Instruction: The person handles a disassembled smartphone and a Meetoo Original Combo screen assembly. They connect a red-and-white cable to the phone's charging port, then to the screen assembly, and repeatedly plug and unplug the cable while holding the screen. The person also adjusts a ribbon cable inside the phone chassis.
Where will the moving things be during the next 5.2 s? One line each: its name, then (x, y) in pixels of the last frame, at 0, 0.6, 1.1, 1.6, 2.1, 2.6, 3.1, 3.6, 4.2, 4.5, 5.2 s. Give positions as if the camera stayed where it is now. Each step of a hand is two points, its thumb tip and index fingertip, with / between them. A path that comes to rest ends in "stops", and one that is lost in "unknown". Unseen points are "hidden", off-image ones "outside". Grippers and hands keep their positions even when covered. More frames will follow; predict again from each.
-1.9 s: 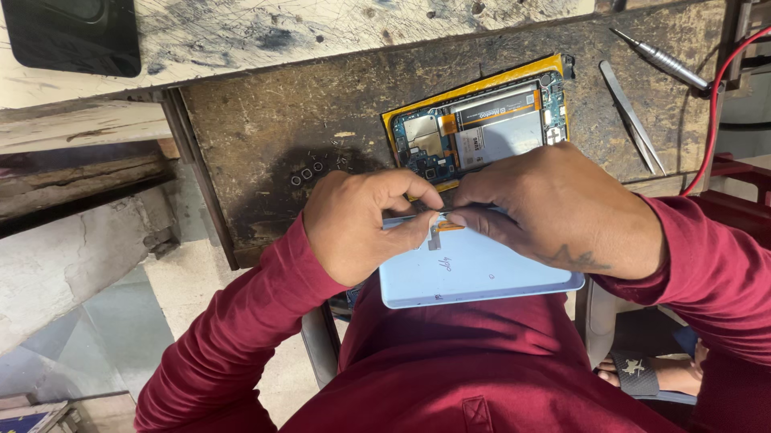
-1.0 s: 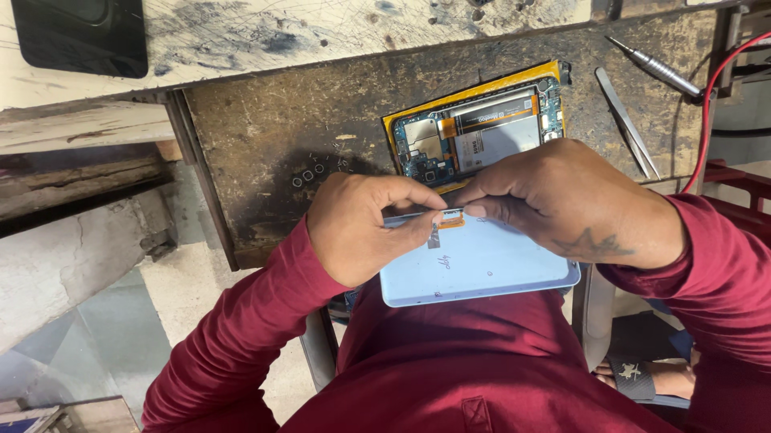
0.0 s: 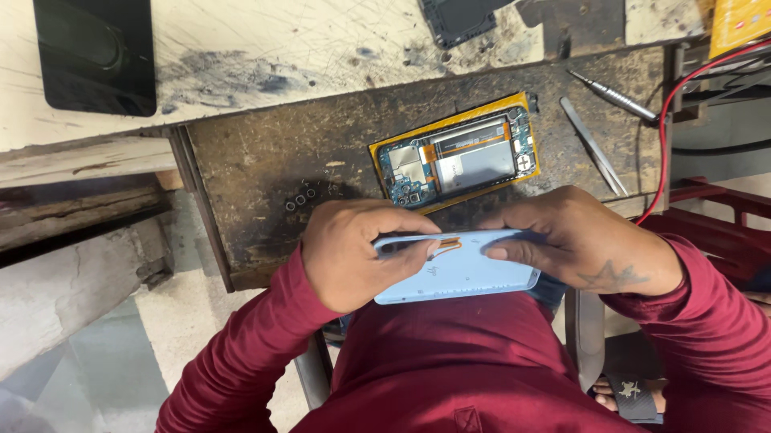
light blue phone back cover: (455, 266) outside outside hidden hidden hidden hidden outside outside hidden hidden
opened smartphone with Meetoo screen: (455, 158) (455, 158) (455, 158) (450, 161) (457, 152) (460, 142) (461, 132) (424, 89) (410, 111) (422, 117) (443, 122)
yellow Meetoo packet: (738, 24) (738, 24) (738, 24) (738, 24) (764, 30) hidden hidden hidden hidden hidden hidden
left hand: (434, 249)/(430, 230) (418, 220)/(419, 163) (417, 217)/(420, 169) (413, 213)/(416, 164) (397, 193)/(402, 154) (396, 181)/(401, 149) (374, 161)/(381, 97) (339, 114)/(456, 60) (326, 114)/(455, 100) (340, 105)/(467, 109) (373, 112)/(474, 96)
right hand: (493, 258)/(480, 232) outside outside (482, 209)/(479, 151) (679, 105)/(737, 56) outside (494, 144)/(492, 114) (450, 147)/(444, 116) (544, 185)/(542, 157) (510, 216)/(516, 192) (462, 219)/(479, 172)

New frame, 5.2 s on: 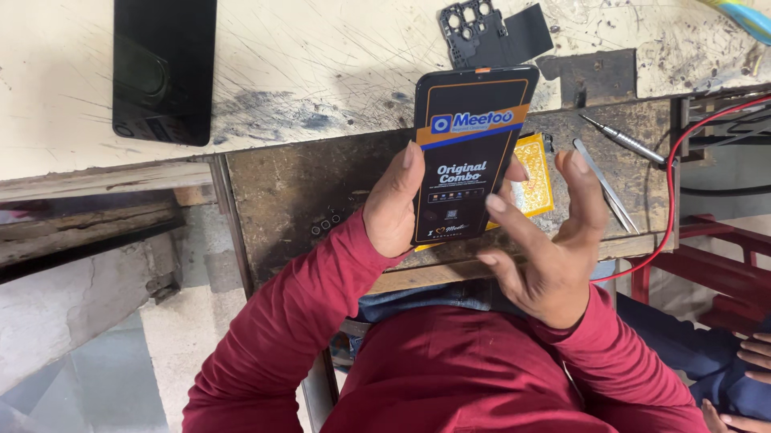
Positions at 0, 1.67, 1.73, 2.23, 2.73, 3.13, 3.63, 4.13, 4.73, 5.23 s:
opened smartphone with Meetoo screen: (466, 159) (451, 158) (451, 158) (451, 158) (459, 157) (452, 158) (456, 155) (453, 155) (457, 155) (460, 156)
left hand: (401, 147)/(493, 134) (384, 138)/(490, 136) (384, 138)/(489, 141) (381, 141)/(489, 150) (391, 140)/(494, 143) stops

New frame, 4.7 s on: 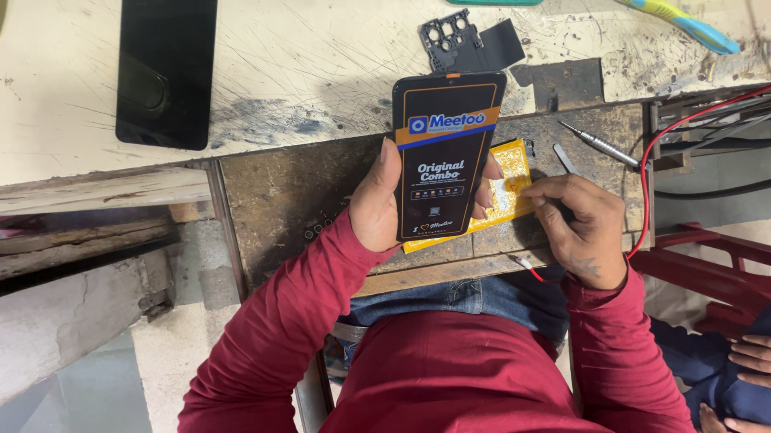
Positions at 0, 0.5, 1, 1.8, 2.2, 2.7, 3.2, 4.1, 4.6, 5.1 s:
right hand: (539, 196)/(532, 191) (540, 195)/(532, 191) (539, 194)/(531, 190) (540, 194)/(533, 188) (542, 193)/(532, 188) (541, 195)/(532, 188) (540, 197)/(530, 191) (540, 195)/(534, 190) (551, 193)/(551, 184) (481, 177)/(494, 105)

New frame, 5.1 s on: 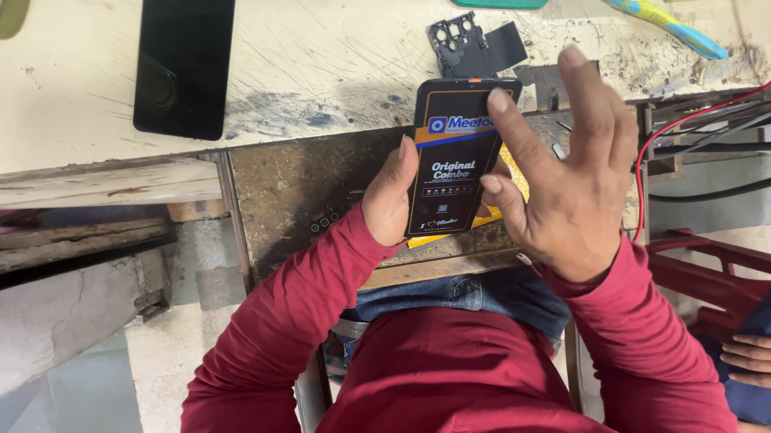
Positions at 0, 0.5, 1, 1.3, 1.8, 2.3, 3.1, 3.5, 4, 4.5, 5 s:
opened smartphone with Meetoo screen: (458, 159) (458, 158) (448, 151) (445, 150) (427, 131) (387, 112) (381, 113) (377, 113) (376, 113) stops
red cable with white plug: (638, 171) (638, 171) (638, 171) (646, 171) (619, 166) (597, 163) (590, 161) stops
left hand: (395, 138)/(479, 135) (395, 138)/(482, 136) (383, 134)/(482, 141) (380, 131)/(478, 138) (355, 118)/(469, 120) (306, 111)/(417, 86) (298, 111)/(405, 86) (296, 111)/(398, 86) (295, 111)/(395, 89) (294, 113)/(393, 88) (289, 114)/(388, 89)
right hand: (483, 173)/(496, 105) (501, 231)/(502, 199) (505, 273)/(503, 244) (529, 266)/(533, 250) (490, 276)/(481, 255) (460, 233)/(457, 225) (449, 228)/(445, 223) (448, 226)/(441, 223) stops

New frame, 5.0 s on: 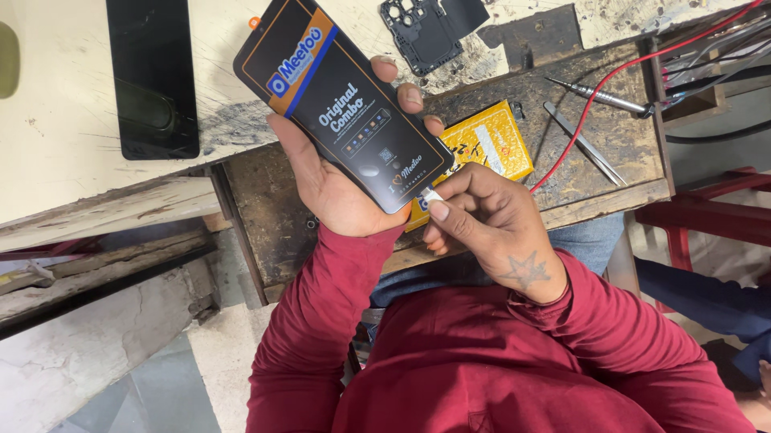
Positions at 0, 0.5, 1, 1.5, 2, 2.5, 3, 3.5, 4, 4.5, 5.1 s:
opened smartphone with Meetoo screen: (343, 106) (331, 111) (335, 110) (332, 108) (331, 107) (364, 110) (391, 116) (397, 122) (401, 120) (404, 123) (408, 124)
red cable with white plug: (582, 118) (596, 119) (597, 114) (592, 116) (591, 117) (582, 112) (580, 109) stops
left hand: (267, 119)/(353, 78) (257, 122)/(317, 81) (255, 124)/(319, 77) (251, 130)/(330, 83) (252, 134)/(341, 81) (284, 139)/(408, 99) (310, 136)/(439, 105) (319, 139)/(443, 105) (324, 142)/(447, 103) (324, 143)/(448, 112) (331, 142)/(452, 107)
right hand: (441, 207)/(435, 203) (431, 211)/(427, 210) (427, 210)/(422, 208) (429, 210)/(425, 208) (430, 208)/(425, 206) (444, 211)/(434, 204) (448, 222)/(434, 202) (450, 221)/(437, 204) stops

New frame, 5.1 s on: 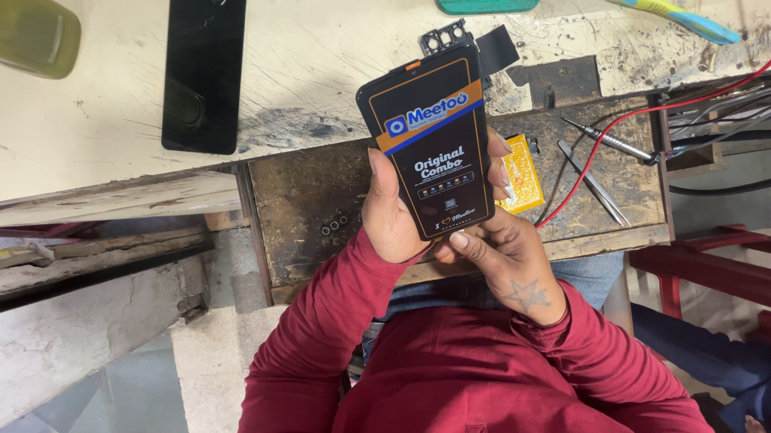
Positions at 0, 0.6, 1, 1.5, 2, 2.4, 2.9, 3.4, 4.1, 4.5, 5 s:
opened smartphone with Meetoo screen: (432, 146) (437, 147) (440, 149) stops
left hand: (358, 154)/(474, 134) (363, 155)/(478, 133) (366, 155)/(480, 137) (369, 154)/(481, 136) (371, 151)/(478, 132) (372, 152)/(480, 132) (375, 152)/(484, 133) (375, 153)/(489, 139) stops
right hand: (458, 237)/(448, 236) (457, 236)/(449, 236) (457, 239)/(448, 227) (459, 240)/(450, 228) (484, 228)/(472, 205) (491, 214)/(490, 202) (495, 216)/(494, 204) (508, 215)/(502, 207) (506, 215)/(502, 208) (506, 216)/(503, 209) (479, 243)/(477, 233)

